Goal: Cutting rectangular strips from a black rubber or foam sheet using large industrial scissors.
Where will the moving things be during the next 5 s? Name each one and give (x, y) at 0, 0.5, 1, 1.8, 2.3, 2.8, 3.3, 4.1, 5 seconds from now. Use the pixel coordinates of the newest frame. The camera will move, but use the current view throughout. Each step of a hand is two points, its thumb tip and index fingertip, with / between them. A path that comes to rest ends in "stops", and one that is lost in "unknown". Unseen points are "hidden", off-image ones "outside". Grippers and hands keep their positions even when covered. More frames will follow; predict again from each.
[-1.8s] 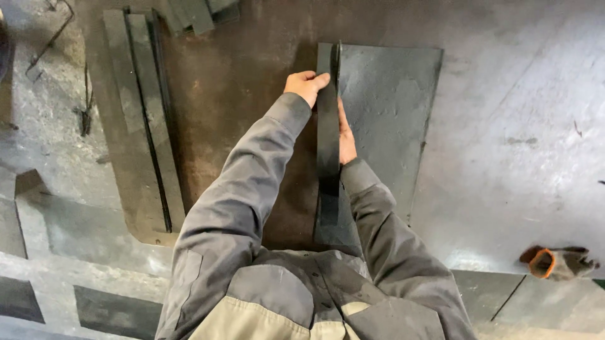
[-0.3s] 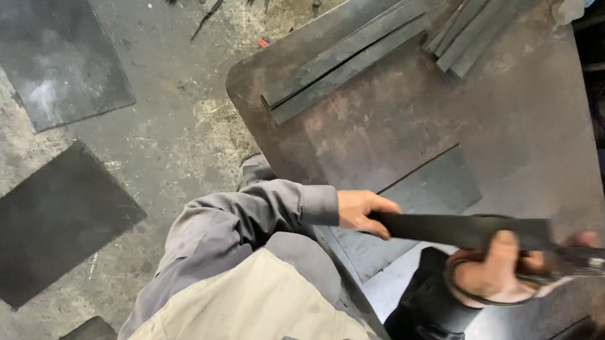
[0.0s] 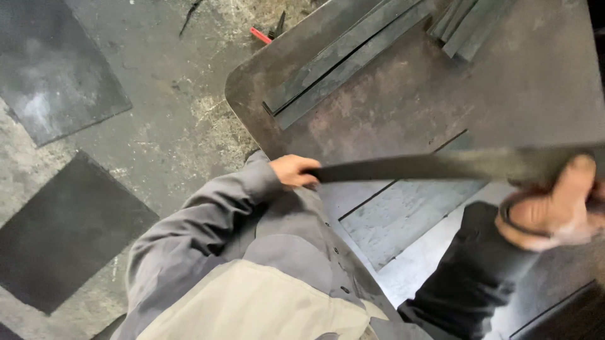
large industrial scissors: (581, 203) (502, 83) (477, 91) (442, 128) (365, 208) (340, 219) (336, 214) (351, 189) (357, 186)
black rubber sheet: (406, 210) (406, 210) (406, 210) (406, 210) (406, 210) (469, 212) (478, 218) (492, 233) (499, 222)
black rubber strip: (444, 166) (379, 97) (382, 91) (365, 74) (373, 16) stops
left hand: (317, 183)/(320, 178) (284, 155)/(284, 143) (284, 150)/(281, 137) (271, 149)/(263, 136) (309, 154)/(305, 151) (319, 169)/(312, 157) (332, 164)/(327, 162) (359, 157)/(351, 155) (357, 155)/(350, 150)
right hand: (572, 173)/(566, 172) (475, 79)/(510, 59) (481, 61)/(479, 75) (418, 131)/(420, 132) (354, 207)/(353, 205) (335, 221)/(333, 215) (328, 218)/(335, 211) (343, 197)/(346, 187) (349, 193)/(351, 184)

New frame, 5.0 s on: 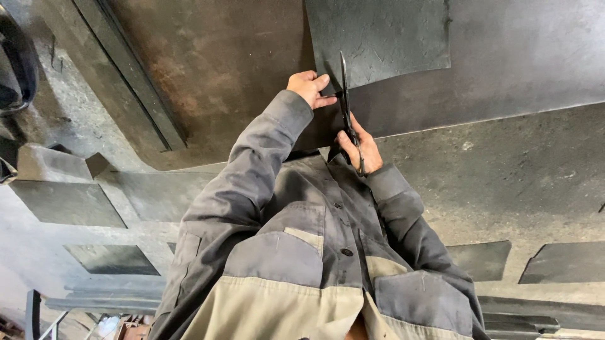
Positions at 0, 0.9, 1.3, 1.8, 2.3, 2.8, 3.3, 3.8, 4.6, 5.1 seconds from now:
large industrial scissors: (346, 109) (342, 107) (340, 112) (338, 106) (336, 103) (336, 86) (333, 81) (330, 68) (326, 47) outside
black rubber sheet: (378, 28) (360, 21) (345, 21) (322, 20) (322, 20) (319, 5) outside outside outside outside
black rubber strip: hidden hidden hidden hidden hidden (328, 96) (327, 97) (327, 90) (321, 78) (328, 52)
left hand: (324, 76)/(322, 75) (325, 79)/(328, 83) (325, 65)/(326, 72) (325, 92)/(326, 98) (325, 92)/(326, 96) (325, 73)/(326, 77) (325, 77)/(327, 81) (318, 51)/(316, 56) (316, 46)/(321, 52) (313, 7)/(318, 19)
right hand: (338, 134)/(346, 110) (336, 132)/(345, 107) (335, 136)/(343, 113) (333, 133)/(345, 103) (331, 130)/(340, 103) (328, 122)/(338, 92) (326, 113)/(335, 84) (323, 114)/(334, 82) (317, 89)/(331, 54) (316, 63)/(329, 15)

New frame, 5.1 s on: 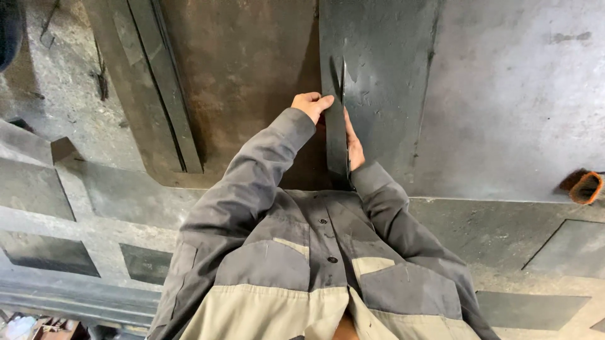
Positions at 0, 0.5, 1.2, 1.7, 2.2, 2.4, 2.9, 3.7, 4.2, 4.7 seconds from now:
large industrial scissors: (343, 94) (343, 96) (345, 62) (342, 61) (344, 46) (344, 39) (338, 41) (340, 39) (337, 14) (339, 4)
black rubber sheet: (383, 85) (385, 78) (387, 62) (388, 62) (389, 52) (389, 53) (387, 49) (385, 54) (383, 42) (387, 42)
black rubber strip: (336, 132) (334, 125) (336, 103) (332, 100) (335, 91) (337, 93) (329, 93) (319, 78) (318, 69) (324, 65)
left hand: (331, 97)/(332, 105) (331, 95)/(332, 102) (334, 57)/(334, 66) (331, 54)/(333, 61) (331, 26)/(332, 33) (332, 31)/(334, 38) (328, 20)/(330, 27) (321, 0)/(320, 11) outside outside
right hand: (327, 144)/(343, 109) (328, 131)/(342, 102) (328, 106)/(345, 71) (327, 101)/(344, 69) (330, 95)/(348, 59) (328, 84)/(343, 46) (327, 82)/(343, 49) (333, 66)/(341, 38) (329, 41)/(334, 8) (333, 39)/(340, 5)

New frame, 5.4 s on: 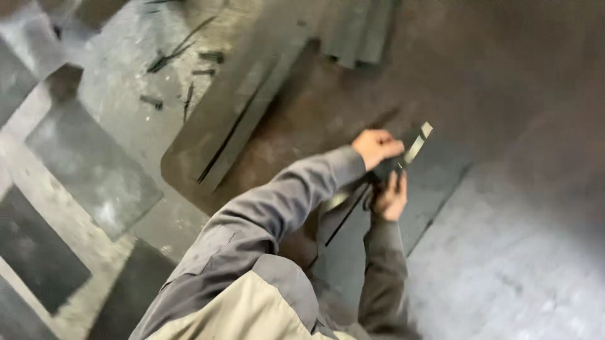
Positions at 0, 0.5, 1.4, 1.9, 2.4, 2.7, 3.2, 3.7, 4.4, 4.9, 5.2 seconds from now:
large industrial scissors: (405, 159) (404, 175) (364, 127) (355, 62) (329, 72) (321, 66) (354, 226) (332, 240) (307, 249) (313, 233) (316, 232)
black rubber sheet: (416, 198) (416, 198) (416, 198) (416, 198) (416, 198) (416, 198) (416, 198) (353, 192) (366, 181) (365, 209) (363, 212)
black rubber strip: (345, 189) (345, 200) (284, 145) (272, 112) (250, 104) (255, 96) (235, 95) stops
left hand: (400, 147)/(397, 149) (345, 211)/(342, 206) (253, 191)/(257, 186) (232, 176)/(231, 165) (218, 170)/(215, 159) (213, 173)/(209, 162) (215, 169)/(204, 154) (293, 224)/(286, 216) (318, 194)/(317, 197) (321, 201)/(318, 201) (321, 202)/(321, 202)
right hand: (392, 175)/(398, 166) (361, 194)/(397, 168) (346, 123)/(352, 112) (336, 62)/(364, 34) (326, 53)/(327, 56) (317, 47)/(331, 38) (339, 220)/(350, 219) (322, 240)/(331, 235) (300, 257)/(310, 246) (303, 244)/(311, 232) (306, 243)/(313, 230)

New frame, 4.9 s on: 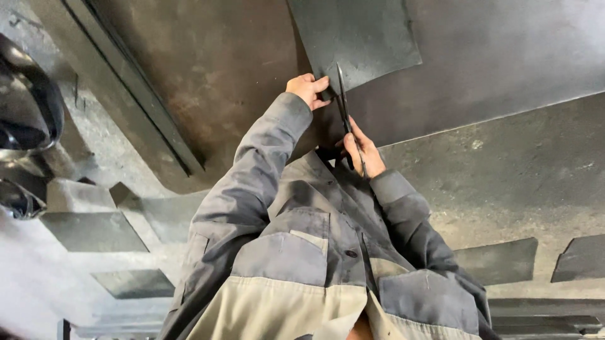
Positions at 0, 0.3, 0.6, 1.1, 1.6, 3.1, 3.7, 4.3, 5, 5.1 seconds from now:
large industrial scissors: (347, 115) (346, 113) (344, 112) (342, 112) (338, 112) (335, 123) (336, 122) (337, 120) (328, 102) (329, 102)
black rubber sheet: (354, 26) (352, 30) (351, 28) (350, 27) (347, 33) (346, 53) (347, 53) (340, 47) (331, 39) (330, 38)
left hand: (326, 78)/(326, 81) (325, 79)/(327, 80) (323, 80)/(327, 80) (323, 83)/(325, 83) (324, 84)/(326, 84) (323, 113)/(325, 117) (322, 98)/(322, 98) (320, 98)/(321, 101) (320, 104)/(324, 107) (320, 105)/(324, 107)
right hand: (346, 137)/(347, 117) (344, 134)/(345, 113) (341, 132)/(344, 110) (341, 132)/(343, 112) (333, 133)/(340, 111) (335, 146)/(340, 119) (335, 146)/(340, 120) (333, 142)/(339, 114) (326, 127)/(331, 102) (325, 127)/(332, 102)

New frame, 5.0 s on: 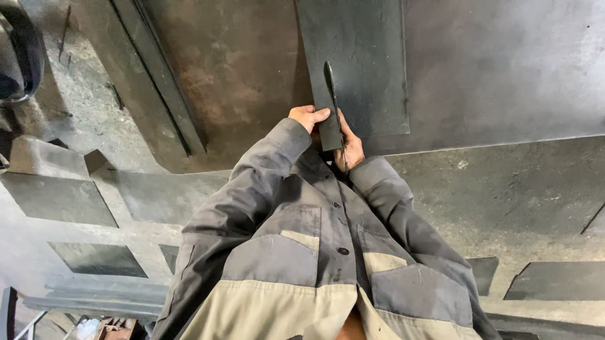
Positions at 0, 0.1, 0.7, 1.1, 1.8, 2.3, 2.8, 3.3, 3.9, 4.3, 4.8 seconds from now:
large industrial scissors: (336, 109) (336, 108) (336, 79) (335, 77) (333, 55) (328, 39) (330, 34) outside (321, 1) outside outside
black rubber sheet: (359, 59) (359, 58) (363, 51) (364, 42) (363, 30) (363, 23) (363, 7) (360, 4) outside outside outside
black rubber strip: (328, 125) (329, 126) (333, 117) (331, 113) (330, 96) (327, 88) (323, 72) (322, 56) (317, 45) (322, 40) (314, 37)
left hand: (327, 109)/(329, 112) (327, 109)/(329, 112) (325, 72)/(324, 75) (326, 77)/(330, 80) (319, 40)/(323, 47) (319, 41)/(323, 47) outside/(312, 3) outside/(314, 7) outside outside outside
right hand: (330, 134)/(338, 109) (329, 133)/(339, 109) (329, 126)/(341, 92) (326, 115)/(337, 83) (321, 101)/(336, 65) (315, 83)/(329, 47) (319, 80)/(334, 45) (308, 57)/(321, 8) (313, 53)/(329, 12) (306, 21)/outside (303, 17)/outside

